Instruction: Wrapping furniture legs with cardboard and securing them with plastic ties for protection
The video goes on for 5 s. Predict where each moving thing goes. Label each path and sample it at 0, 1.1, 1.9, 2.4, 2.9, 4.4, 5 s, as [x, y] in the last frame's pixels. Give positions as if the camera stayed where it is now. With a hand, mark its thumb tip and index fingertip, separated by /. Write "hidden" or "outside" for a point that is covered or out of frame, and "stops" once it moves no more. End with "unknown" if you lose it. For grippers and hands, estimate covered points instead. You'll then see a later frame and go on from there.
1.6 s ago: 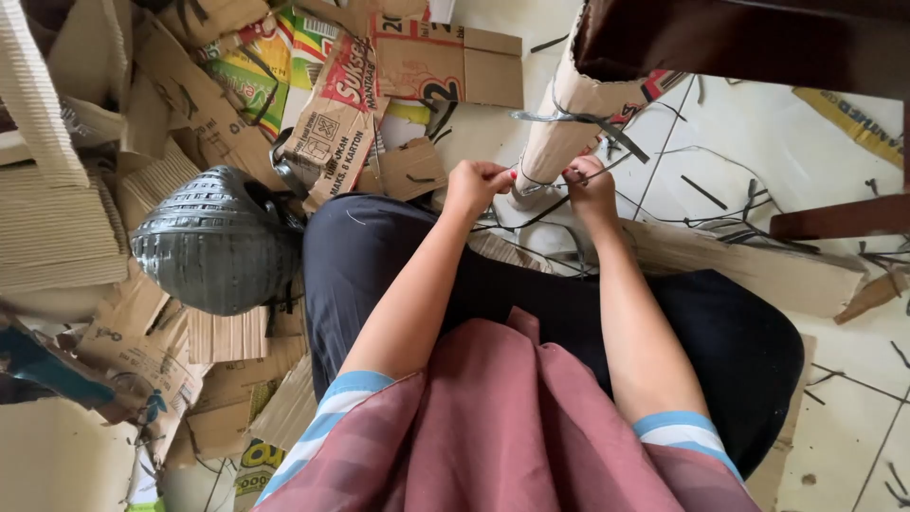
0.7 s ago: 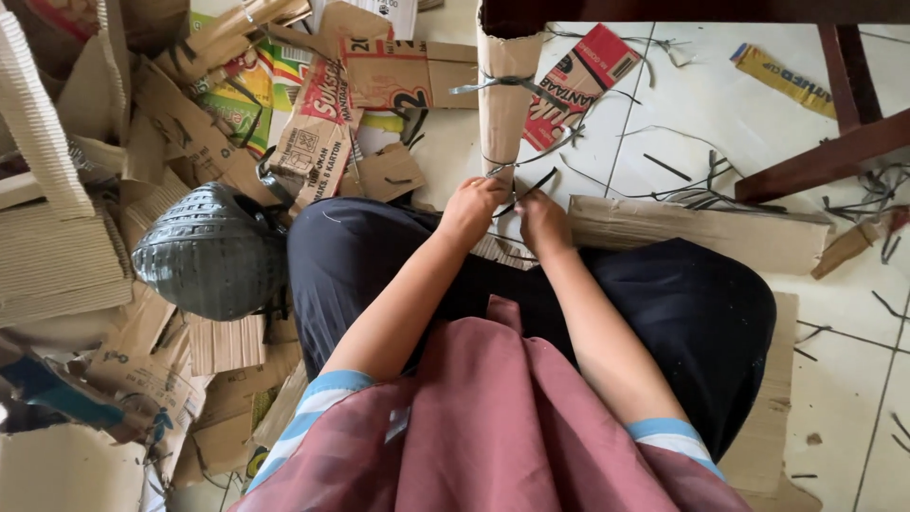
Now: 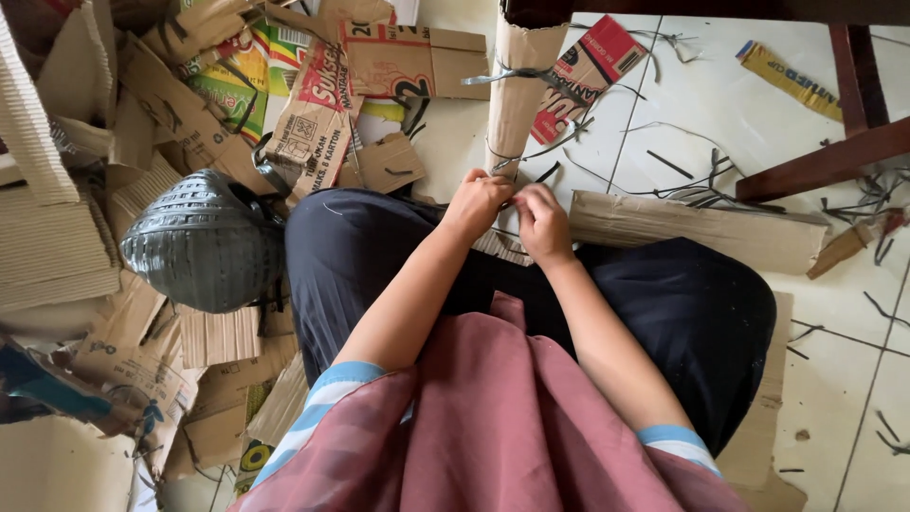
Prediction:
black plastic tie: [508, 174] [510, 171] [510, 197] [511, 197] [541, 203] [519, 174] [517, 174]
left hand: [511, 197]/[510, 203] [500, 195]/[526, 162] [495, 189]/[491, 193] [487, 196]/[492, 194] [537, 199]/[532, 196] [488, 184]/[488, 191] [501, 192]/[504, 191]
right hand: [517, 196]/[514, 198] [507, 202]/[502, 206] [525, 206]/[526, 203] [535, 213]/[534, 211] [568, 205]/[564, 208] [548, 179]/[542, 182] [525, 176]/[541, 180]

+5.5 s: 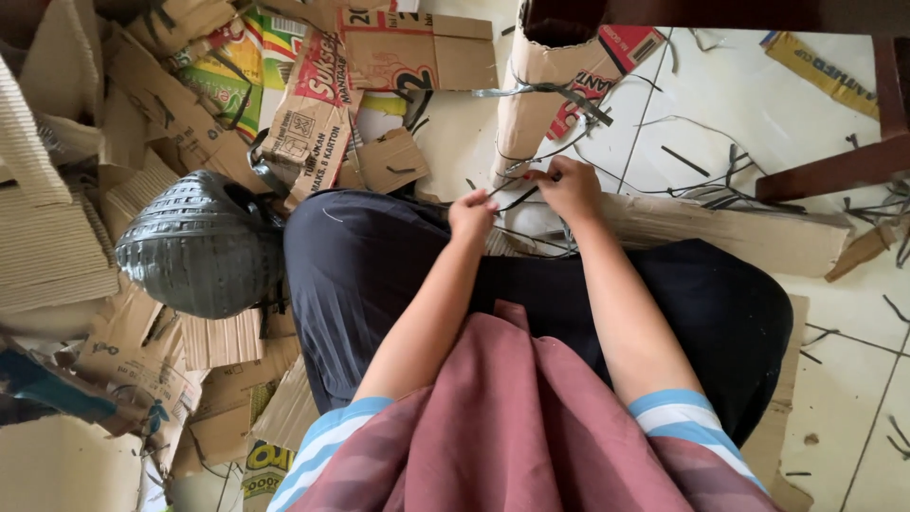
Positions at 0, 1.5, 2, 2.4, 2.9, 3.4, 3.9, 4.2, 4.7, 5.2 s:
left hand: [494, 205]/[484, 193] [523, 186]/[522, 185] [526, 188]/[521, 186] [528, 189]/[523, 187] [523, 190]/[522, 185] [518, 193]/[525, 187] [514, 194]/[522, 185] [513, 193]/[520, 186] [515, 194]/[514, 186] [511, 189]/[491, 182]
right hand: [520, 174]/[553, 182] [537, 190]/[539, 201] [569, 164]/[570, 142] [545, 193]/[546, 182] [529, 192]/[528, 193] [524, 185]/[533, 185] [525, 190]/[527, 182] [527, 186]/[523, 182] [523, 191]/[519, 191] [521, 198]/[521, 191]

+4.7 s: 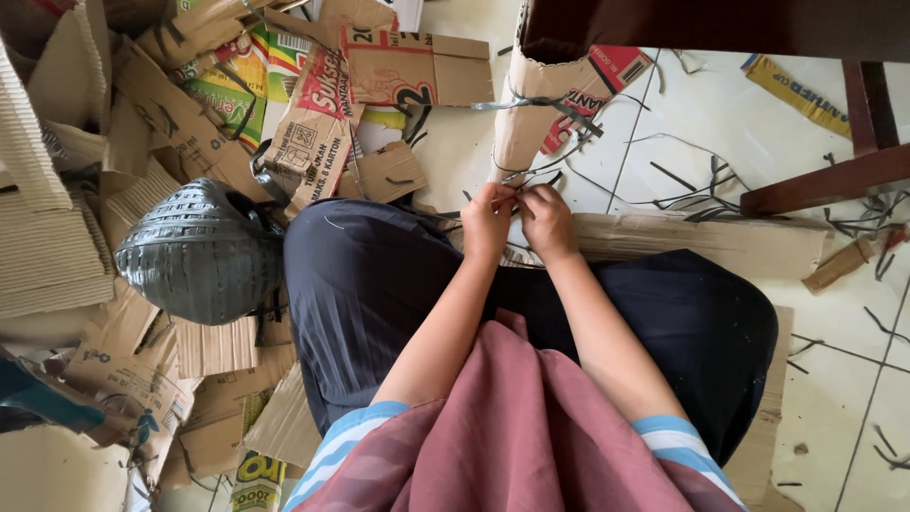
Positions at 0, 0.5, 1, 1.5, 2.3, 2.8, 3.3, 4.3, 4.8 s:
dark wooden chair: [711, 28] [711, 28] [711, 28] [711, 28] [711, 28] [711, 28] [711, 28] [686, 10] [695, 10]
black plastic tie: [518, 182] [513, 194] [521, 192] [514, 193] [451, 126] stops
black plastic tie: hidden hidden hidden hidden [516, 229] [563, 213] [591, 217] [591, 196] [604, 203]
left hand: [513, 202]/[512, 194] [508, 198]/[488, 191] [493, 192]/[478, 194] [488, 199]/[473, 183] [490, 230]/[482, 220] [529, 219]/[531, 216] [521, 210]/[519, 216] [489, 135]/[432, 117] [450, 131]/[404, 105]
right hand: [521, 199]/[517, 198] [519, 205]/[519, 199] [552, 193]/[551, 192] [563, 193]/[558, 186] [532, 229]/[538, 223] [601, 216]/[601, 212] [704, 183]/[700, 190] [569, 206]/[572, 212] [587, 238]/[592, 220]

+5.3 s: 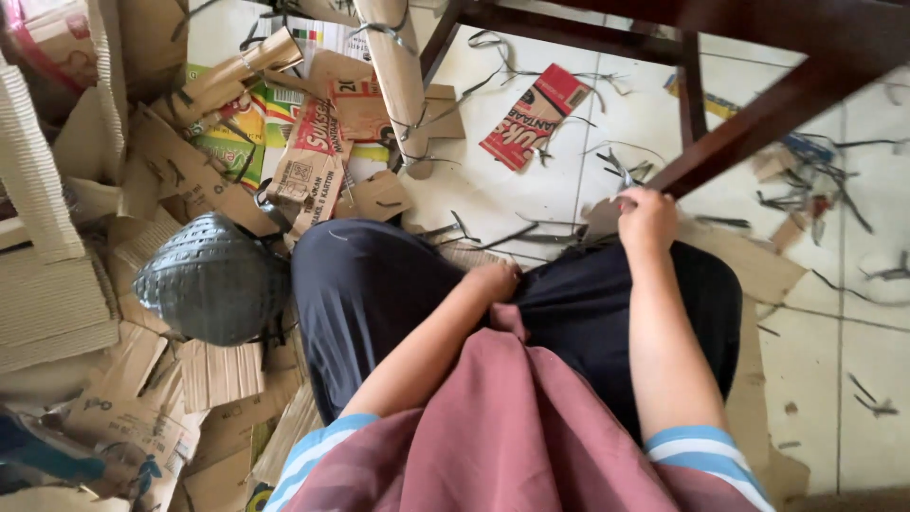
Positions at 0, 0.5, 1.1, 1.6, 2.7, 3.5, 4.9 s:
black plastic tie: [626, 185] [815, 131] [739, 157] [760, 164] [744, 139] [744, 160] [849, 138]
folded corrugated cardboard strip: [682, 239] [741, 128] [743, 134] [794, 135] [783, 105] [782, 114] [791, 87]
long folded cardboard strip: hidden [671, 219] [671, 219] [643, 219] [547, 166] [567, 142] [567, 142]
left hand: [518, 278]/[518, 274] [557, 269]/[534, 261] [585, 244]/[588, 207] [543, 217]/[548, 196] [609, 255]/[614, 238] [711, 148]/[720, 102] [782, 150]/[783, 113]
right hand: [626, 204]/[620, 198] [818, 93]/[828, 77] [819, 130]/[834, 122] [835, 156]/[864, 139] [813, 123]/[819, 121] [808, 119]/[823, 136] outside

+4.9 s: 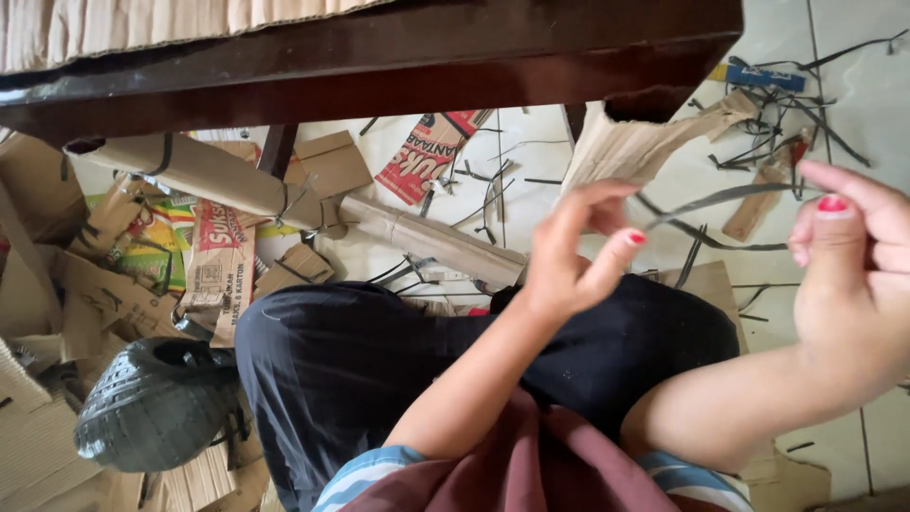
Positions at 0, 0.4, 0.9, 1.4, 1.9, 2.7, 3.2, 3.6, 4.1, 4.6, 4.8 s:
black plastic tie: [718, 198] [671, 199] [833, 146] [717, 166] [638, 210] [605, 146] [572, 149] [594, 156] [684, 156] [664, 184] [656, 181]
folded corrugated cardboard strip: [626, 154] [626, 154] [631, 163] [632, 157] [627, 159] [617, 174] [628, 173] [633, 154] [654, 139] [677, 152] [677, 152]
left hand: [640, 231]/[630, 186] [626, 204]/[635, 194] [635, 193]/[587, 149] [649, 170]/[593, 150] [574, 164]/[542, 145] [575, 157]/[571, 137] [554, 151]/[559, 148] [592, 195]/[599, 192] [631, 166]/[678, 172] [664, 200]/[678, 176] [643, 197]/[667, 178]
right hand: [833, 200]/[820, 167] [711, 212]/[707, 196] outside [781, 144]/[781, 127] [680, 123]/[656, 127] [709, 120]/[649, 139] [581, 153]/[650, 127] [591, 129]/[648, 128] [666, 157]/[655, 149] [618, 250]/[616, 222] [681, 207]/[683, 171]

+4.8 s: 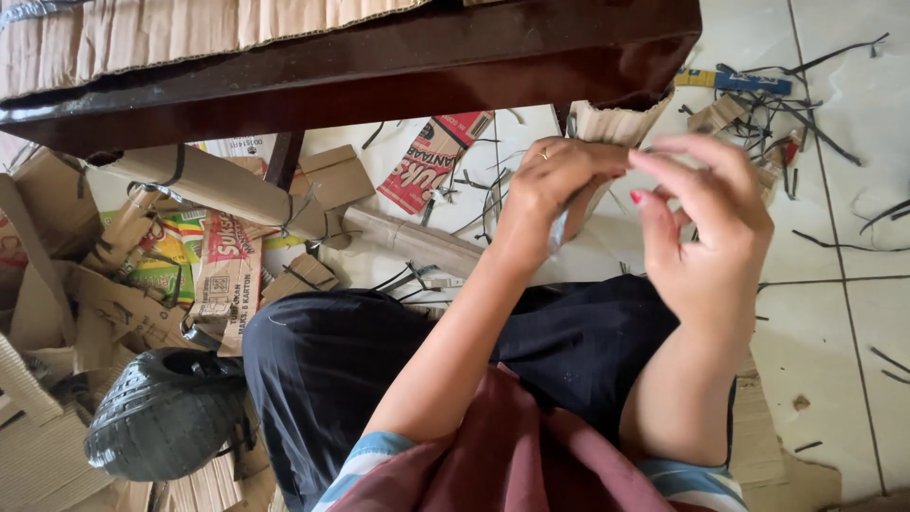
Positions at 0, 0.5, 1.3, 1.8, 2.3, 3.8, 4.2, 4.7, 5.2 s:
black plastic tie: [619, 168] [575, 179] [584, 156] [576, 151] [566, 150] [603, 160] [583, 153] [601, 139] [610, 132]
left hand: [612, 185]/[628, 164] [586, 142]/[600, 128] [564, 159]/[573, 156] [557, 157]/[573, 152] [542, 157]/[556, 158] [591, 165]/[588, 161] [565, 148]/[562, 146] [546, 123]/[548, 123] [583, 145]/[578, 126]
right hand: [643, 190]/[636, 154] [609, 151]/[595, 166] [594, 156]/[603, 160] [559, 195]/[563, 213] [547, 201]/[547, 220] [657, 213]/[663, 189] [598, 197]/[596, 203] [667, 152]/[655, 167] [634, 174]/[626, 180]

